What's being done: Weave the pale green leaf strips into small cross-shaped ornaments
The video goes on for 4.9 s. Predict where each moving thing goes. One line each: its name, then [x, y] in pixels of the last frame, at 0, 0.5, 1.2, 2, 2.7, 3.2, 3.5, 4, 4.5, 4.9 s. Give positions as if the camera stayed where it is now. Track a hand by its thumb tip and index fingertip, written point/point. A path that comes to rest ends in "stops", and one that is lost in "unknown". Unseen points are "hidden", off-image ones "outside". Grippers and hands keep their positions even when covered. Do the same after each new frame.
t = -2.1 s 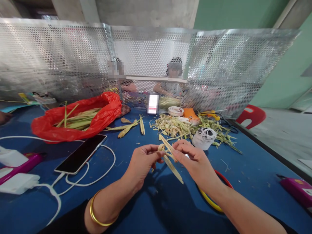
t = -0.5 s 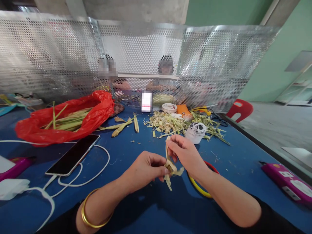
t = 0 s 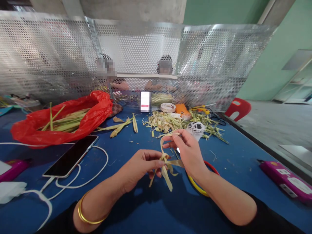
woven pale green leaf strips: [165, 161] [159, 155] [155, 151] [148, 142] [152, 145] [149, 143] [155, 154] [159, 157] [163, 167] [158, 151]
left hand: [166, 163]/[170, 163] [162, 152]/[159, 159] [159, 149]/[154, 157] [155, 145]/[153, 145] [155, 145]/[154, 144] [150, 138]/[154, 143] [159, 148]/[159, 152] [161, 154]/[161, 160] [166, 161]/[167, 170] [159, 146]/[161, 156]
right hand: [173, 134]/[174, 137] [164, 141]/[163, 136] [167, 142]/[161, 143] [151, 171]/[154, 179] [161, 152]/[162, 157] [162, 149]/[163, 155] [163, 148]/[160, 151] [166, 147]/[159, 149] [159, 150]/[162, 154] [167, 141]/[164, 140]

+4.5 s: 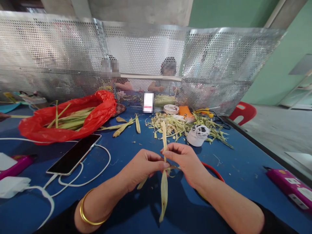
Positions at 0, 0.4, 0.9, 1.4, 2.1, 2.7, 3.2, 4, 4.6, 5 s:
woven pale green leaf strips: [166, 169] [161, 153] [156, 148] [159, 150] [157, 143] [157, 147] [154, 143] [155, 145] [160, 156] [161, 159]
left hand: [170, 163]/[171, 173] [162, 148]/[164, 158] [162, 148]/[160, 149] [159, 146]/[160, 153] [158, 144]/[158, 145] [161, 150]/[157, 145] [154, 146]/[154, 142] [155, 141]/[158, 144] [163, 150]/[163, 156] [165, 158]/[164, 160]
right hand: [162, 152]/[166, 156] [171, 143]/[168, 141] [163, 156]/[165, 164] [170, 145]/[165, 138] [175, 149]/[171, 146] [159, 161]/[161, 172] [164, 152]/[165, 143] [164, 157]/[162, 164] [166, 151]/[165, 154] [169, 149]/[166, 155]

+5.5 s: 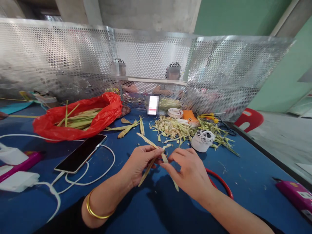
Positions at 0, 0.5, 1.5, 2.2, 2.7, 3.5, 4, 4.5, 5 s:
woven pale green leaf strips: [162, 153] [167, 162] [164, 154] [158, 147] [161, 153] [161, 156] [156, 153] [159, 157] [166, 158]
left hand: [165, 149]/[163, 154] [169, 160]/[170, 160] [167, 151]/[164, 159] [161, 145]/[161, 150] [162, 147]/[160, 154] [169, 152]/[166, 163] [159, 146]/[163, 152] [165, 150]/[168, 155] [169, 150]/[169, 157]
right hand: [165, 161]/[170, 166] [173, 152]/[170, 150] [174, 151]/[169, 146] [172, 155]/[169, 149] [169, 159]/[169, 160] [169, 174]/[162, 169] [164, 180]/[155, 172] [158, 184]/[151, 178] [171, 152]/[172, 156]

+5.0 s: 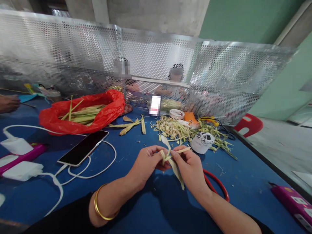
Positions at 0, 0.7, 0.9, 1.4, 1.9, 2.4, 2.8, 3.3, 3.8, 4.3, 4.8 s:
woven pale green leaf strips: [167, 157] [170, 154] [168, 154] [161, 149] [170, 157] [167, 156] [164, 151] [162, 149] [166, 153] [168, 153] [165, 150]
left hand: [171, 149]/[170, 156] [170, 158]/[175, 153] [171, 154]/[171, 153] [166, 150]/[165, 151] [174, 160]/[175, 165] [174, 160]/[173, 160] [169, 152]/[168, 152] [165, 149]/[164, 149] [170, 155]/[169, 157] [171, 157]/[171, 160] [170, 153]/[168, 153]
right hand: [172, 151]/[173, 155] [173, 148]/[174, 153] [171, 149]/[170, 153] [167, 166]/[158, 164] [173, 151]/[173, 154] [171, 151]/[173, 157] [167, 154]/[169, 153] [178, 153]/[169, 148] [182, 145]/[173, 145] [178, 148]/[175, 143] [175, 153]/[174, 158]

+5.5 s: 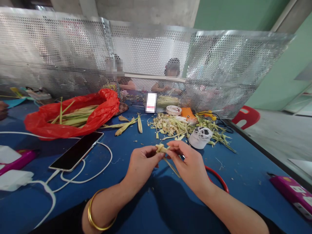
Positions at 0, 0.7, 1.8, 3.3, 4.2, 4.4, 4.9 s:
woven pale green leaf strips: [161, 149] [174, 172] [158, 152] [157, 151] [162, 154] [167, 161] [166, 159]
left hand: [166, 153]/[166, 155] [175, 178]/[178, 182] [165, 151]/[162, 161] [163, 145]/[161, 148] [168, 156]/[166, 154] [171, 155]/[170, 169] [171, 156]/[171, 162]
right hand: [169, 150]/[167, 146] [168, 150]/[171, 155] [170, 153]/[169, 154] [149, 178]/[153, 188] [170, 146]/[168, 151] [167, 150]/[169, 156] [168, 149]/[169, 154]

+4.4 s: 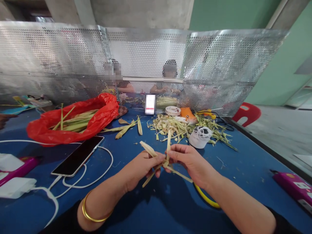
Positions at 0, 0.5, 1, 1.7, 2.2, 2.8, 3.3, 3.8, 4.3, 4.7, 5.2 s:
woven pale green leaf strips: [166, 162] [166, 160] [165, 163] [166, 165] [169, 172] [171, 170] [172, 181] [163, 160] [157, 144] [160, 148] [159, 148]
left hand: [170, 156]/[170, 170] [170, 157]/[171, 163] [167, 162]/[169, 168] [167, 162]/[172, 165] [174, 169]/[176, 178] [175, 161]/[174, 180] [178, 179]/[173, 191] [166, 154]/[167, 164] [162, 147]/[163, 145] [164, 151]/[164, 148] [160, 150]/[163, 146]
right hand: [167, 151]/[168, 157] [167, 150]/[169, 155] [168, 151]/[170, 155] [172, 145]/[172, 148] [161, 160]/[163, 161] [166, 152]/[169, 157] [166, 156]/[169, 162] [167, 153]/[168, 158] [162, 162]/[159, 163] [158, 165]/[162, 176] [171, 151]/[168, 148]

